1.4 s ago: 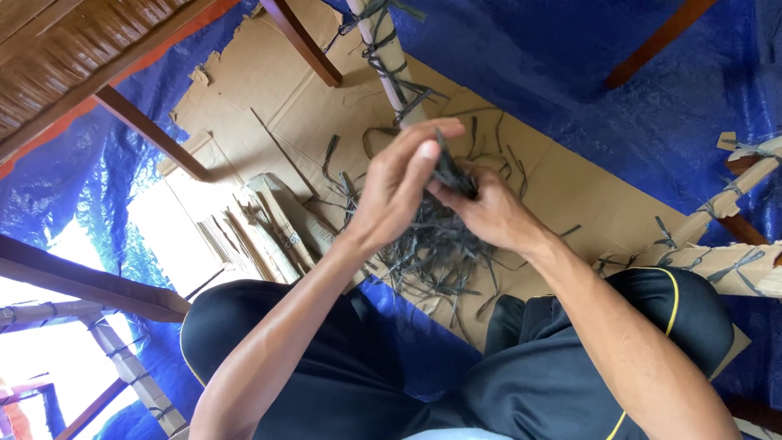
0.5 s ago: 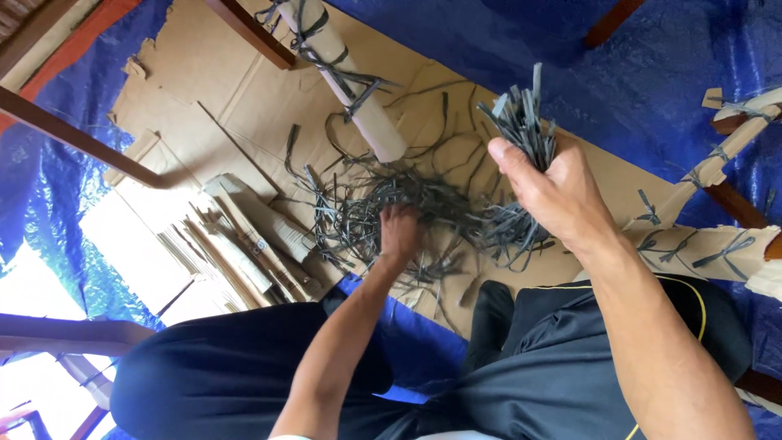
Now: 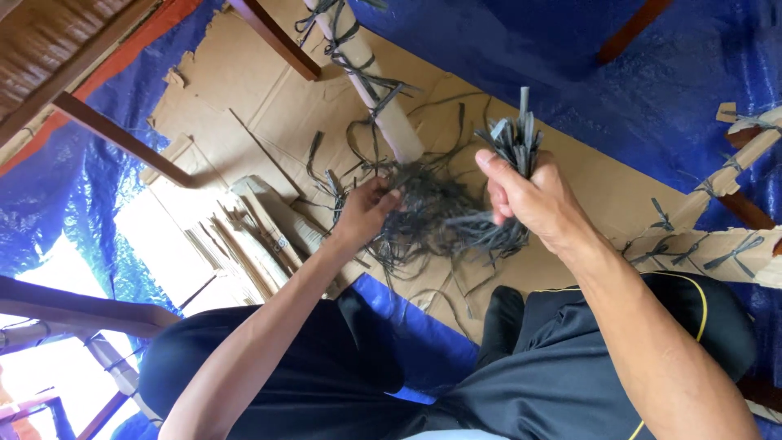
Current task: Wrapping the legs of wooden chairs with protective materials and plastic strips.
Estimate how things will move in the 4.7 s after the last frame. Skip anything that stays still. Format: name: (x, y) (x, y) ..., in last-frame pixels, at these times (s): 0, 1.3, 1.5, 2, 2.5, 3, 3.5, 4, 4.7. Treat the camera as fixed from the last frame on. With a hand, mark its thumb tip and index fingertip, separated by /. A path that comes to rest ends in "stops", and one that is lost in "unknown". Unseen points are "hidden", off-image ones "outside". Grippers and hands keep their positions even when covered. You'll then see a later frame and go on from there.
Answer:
bundle of gray plastic strips: (513, 183) (490, 188) (490, 181) (448, 202) (471, 185) (449, 190) (652, 135) (666, 178) (632, 156)
single gray plastic strip: hidden hidden hidden (420, 161) (384, 145) hidden hidden hidden hidden
left hand: (395, 191)/(396, 189) (421, 248)/(418, 243) (420, 230)/(409, 190) (392, 169)/(428, 178) (388, 155)/(409, 153) (427, 182)/(430, 173) (419, 217)/(427, 209) (458, 132)/(446, 116) (479, 114)/(480, 107)
right hand: (481, 155)/(496, 189) (487, 138)/(463, 153) (477, 149)/(453, 167) (430, 197)/(421, 214) (458, 154)/(439, 159) (422, 176)/(422, 175) (681, 80)/(646, 116) (666, 151)/(640, 180) (599, 137)/(603, 154)

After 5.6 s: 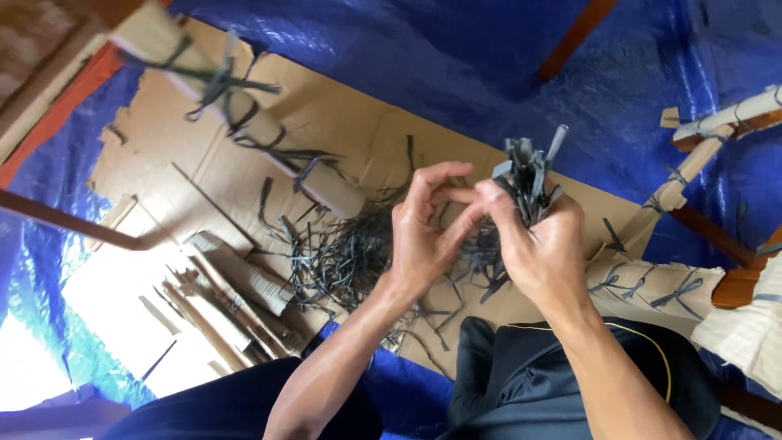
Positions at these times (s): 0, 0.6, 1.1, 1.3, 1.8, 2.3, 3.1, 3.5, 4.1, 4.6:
bundle of gray plastic strips: (519, 208) (542, 180) (448, 225) (420, 243) (401, 261) (403, 245) (404, 227) (369, 243) (379, 250) (404, 261)
single gray plastic strip: (411, 165) (409, 170) (391, 193) (368, 218) (351, 230) (352, 224) (374, 227) hidden hidden hidden
left hand: (487, 206)/(465, 167) (416, 177)/(410, 168) (385, 215)/(379, 202) (361, 233)/(359, 223) (347, 235)/(347, 222) (344, 229)/(337, 215) (382, 279)/(383, 254) (373, 248)/(347, 237) (312, 233)/(278, 194) (419, 290)/(415, 288)
right hand: (484, 192)/(485, 209) (526, 157)/(509, 178) (411, 211)/(415, 216) (374, 243)/(381, 235) (360, 244)/(367, 234) (362, 229)/(362, 224) (381, 202)/(374, 238) (358, 227)/(361, 214) (349, 226)/(370, 249) (391, 186)/(402, 214)

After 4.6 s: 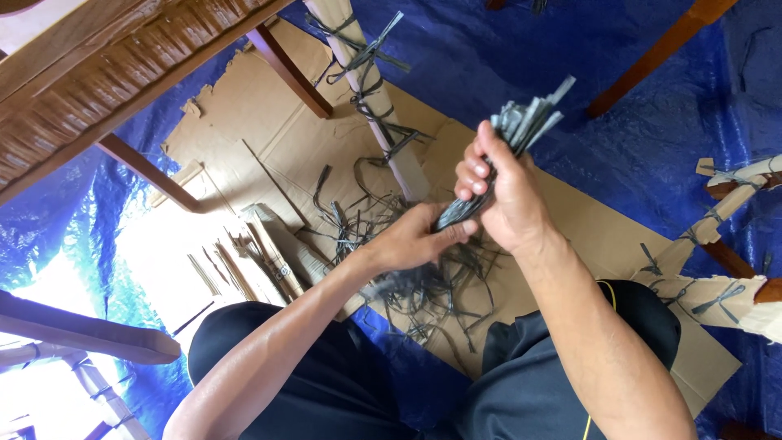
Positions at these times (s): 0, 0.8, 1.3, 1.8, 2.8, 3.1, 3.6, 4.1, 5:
bundle of gray plastic strips: (470, 202) (442, 198) (392, 171) (395, 171) (402, 176) (395, 173) (378, 166) (388, 171) (410, 182)
thin gray plastic tie strip: hidden hidden hidden (424, 174) (435, 176) (435, 159) (468, 122) (457, 181) hidden
left hand: (475, 231)/(464, 239) (460, 208)/(445, 236) (404, 150)/(416, 175) (406, 151)/(422, 169) (429, 168)/(428, 172) (421, 160)/(423, 167) (399, 143)/(402, 155) (412, 150)/(424, 170) (426, 175)/(435, 175)
right hand: (485, 127)/(482, 156) (588, 86)/(559, 121) (422, 189)/(427, 187) (429, 178)/(430, 178) (431, 177)/(429, 182) (449, 160)/(444, 166) (496, 144)/(489, 152) (486, 178)/(480, 181) (449, 192)/(436, 177)

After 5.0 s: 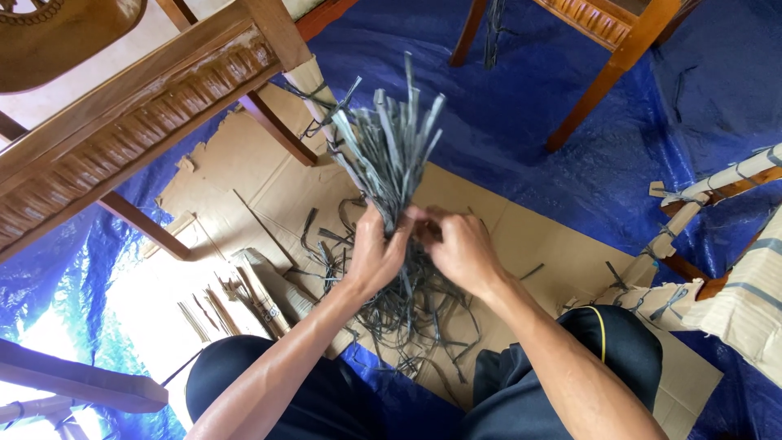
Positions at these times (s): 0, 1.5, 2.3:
bundle of gray plastic strips: (393, 220) (412, 220) (422, 230)
left hand: (407, 213)/(416, 212) (424, 219)/(413, 217) (422, 237)/(414, 229)
right hand: (430, 227)/(417, 214) (411, 238)/(416, 247) (422, 236)/(423, 238)

